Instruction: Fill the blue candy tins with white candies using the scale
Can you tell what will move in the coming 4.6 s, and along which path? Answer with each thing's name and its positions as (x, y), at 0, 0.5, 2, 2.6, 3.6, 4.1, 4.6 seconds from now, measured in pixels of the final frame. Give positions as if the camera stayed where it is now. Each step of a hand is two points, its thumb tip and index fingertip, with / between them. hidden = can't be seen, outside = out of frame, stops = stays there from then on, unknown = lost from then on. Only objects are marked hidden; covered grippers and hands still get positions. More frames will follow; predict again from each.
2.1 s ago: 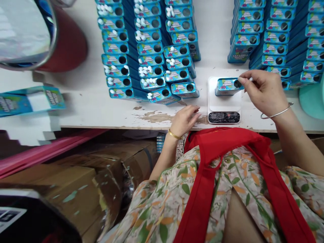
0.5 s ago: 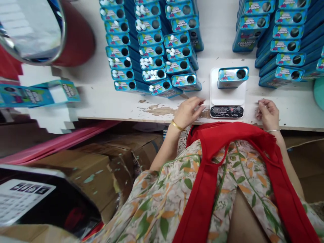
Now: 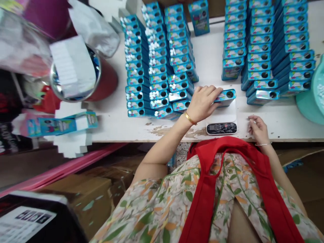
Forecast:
blue candy tin: (224, 97) (235, 74) stops
left hand: (221, 103)/(223, 90) (231, 72)/(231, 57) (196, 113)/(195, 106) (200, 127)/(204, 124) (193, 128)/(192, 124) (196, 127)/(195, 124) (194, 126)/(196, 122)
right hand: (248, 120)/(249, 118) (250, 121)/(248, 120) (234, 117)/(229, 112) (232, 118)/(228, 111) (318, 82)/outside (303, 76)/(305, 72) unknown

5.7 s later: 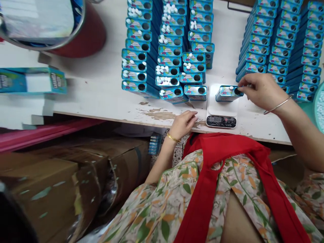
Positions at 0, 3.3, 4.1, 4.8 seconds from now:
handful of white candies: (241, 86) (284, 94) (251, 87) (240, 114)
left hand: (197, 118)/(198, 114) (202, 110)/(203, 109) (199, 111)/(200, 111) (221, 107)/(218, 89)
right hand: (238, 88)/(237, 90) (278, 83)/(281, 81) (250, 86)/(252, 84) (241, 112)/(241, 110)

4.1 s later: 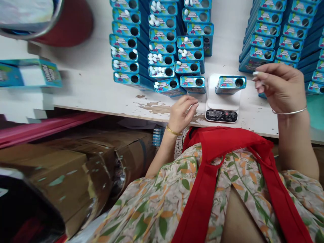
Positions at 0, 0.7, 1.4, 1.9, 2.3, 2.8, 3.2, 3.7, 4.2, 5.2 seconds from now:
blue candy tin: (231, 84) (231, 84) (233, 94) (232, 88) (232, 87) (232, 87) (232, 87) (232, 87) (235, 89) (264, 61)
handful of white candies: (256, 76) (243, 107) (239, 109) (245, 111) (244, 114) (243, 117) (242, 119) (243, 119) (250, 122) (254, 123)
left hand: (197, 104)/(199, 104) (222, 100)/(219, 80) (227, 103)/(232, 95) (229, 96)/(228, 79) (253, 127)/(251, 126) (253, 121)/(254, 122) (247, 93)/(246, 93) (245, 97)/(240, 96) (239, 95)/(240, 83) (182, 80)/(181, 69)
right hand: (255, 75)/(258, 72) (244, 105)/(244, 103) (241, 98)/(239, 99) (247, 105)/(242, 103) (252, 116)/(249, 113) (247, 118)/(246, 117) (246, 112)/(241, 112) (246, 111)/(240, 111) (252, 116)/(250, 115) (256, 116)/(252, 115)

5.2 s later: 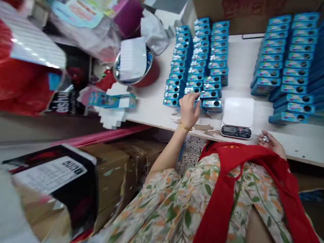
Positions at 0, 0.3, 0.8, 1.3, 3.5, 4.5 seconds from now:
blue candy tin: (212, 105) (213, 104) (239, 105) (243, 107) stops
left hand: (200, 101)/(200, 94) (217, 110)/(215, 105) (241, 108)/(239, 108) (224, 107)/(224, 103) (215, 122)/(215, 120) (210, 123)/(211, 121)
right hand: (266, 132)/(263, 130) (263, 132)/(261, 131) (259, 134)/(257, 132) (259, 134)/(260, 132) outside (251, 102)/(246, 103)

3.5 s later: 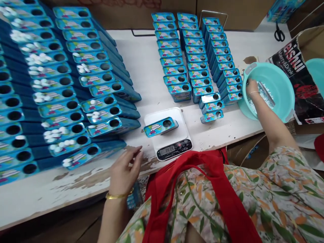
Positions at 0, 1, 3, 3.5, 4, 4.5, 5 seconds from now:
handful of white candies: hidden hidden hidden (253, 94) (226, 98) (167, 119) (164, 117)
left hand: (143, 153)/(144, 148) (135, 159)/(137, 153) (144, 153)/(145, 150) (144, 151)/(145, 148) (144, 152)/(146, 146) (137, 158)/(140, 152) (138, 156)/(142, 150)
right hand: (238, 81)/(241, 79) (168, 119)/(164, 121) (247, 89)/(253, 92) (248, 90)/(250, 89) (207, 92)/(213, 88) (167, 122)/(165, 121) (162, 120)/(159, 118)

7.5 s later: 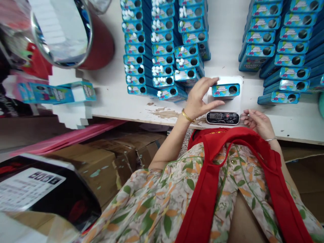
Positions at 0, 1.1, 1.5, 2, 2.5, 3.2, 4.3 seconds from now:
blue candy tin: (226, 91) (217, 99) (266, 74) (259, 75) (259, 69) stops
blue candy tin: (187, 76) (187, 76) (187, 76) (187, 76) (187, 76) (202, 79) (218, 88)
handful of white candies: (248, 117) (256, 118) (260, 119) hidden hidden hidden hidden
left hand: (224, 102)/(220, 82) (217, 107)/(212, 95) (259, 84)/(261, 68) (252, 80)/(256, 66) (234, 75)/(232, 64) (205, 80)/(204, 82) (214, 106)/(216, 85)
right hand: (248, 112)/(245, 113) (226, 74)/(224, 77) (261, 113)/(259, 113) (236, 107)/(228, 100) (240, 107)/(236, 102) (241, 117)/(241, 116) (217, 75)/(224, 77)

